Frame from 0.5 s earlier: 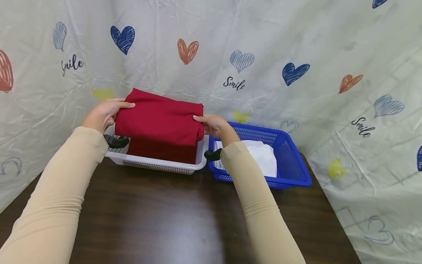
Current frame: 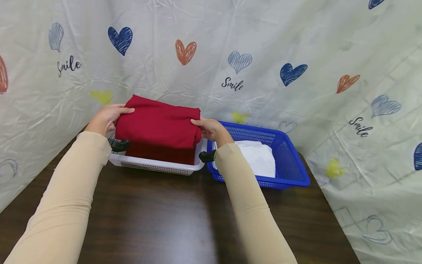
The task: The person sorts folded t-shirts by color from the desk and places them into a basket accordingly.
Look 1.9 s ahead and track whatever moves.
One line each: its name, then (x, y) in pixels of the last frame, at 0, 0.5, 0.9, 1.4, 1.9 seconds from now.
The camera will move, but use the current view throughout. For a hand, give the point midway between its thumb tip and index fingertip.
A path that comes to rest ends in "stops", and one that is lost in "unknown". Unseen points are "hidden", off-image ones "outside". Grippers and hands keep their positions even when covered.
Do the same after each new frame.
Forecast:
folded red t-shirt: (159, 122) (158, 132) (159, 138) (159, 141) (160, 143)
left hand: (138, 105) (138, 115) (141, 122) (143, 126) (144, 127)
right hand: (196, 120) (192, 128) (190, 133) (193, 134) unknown

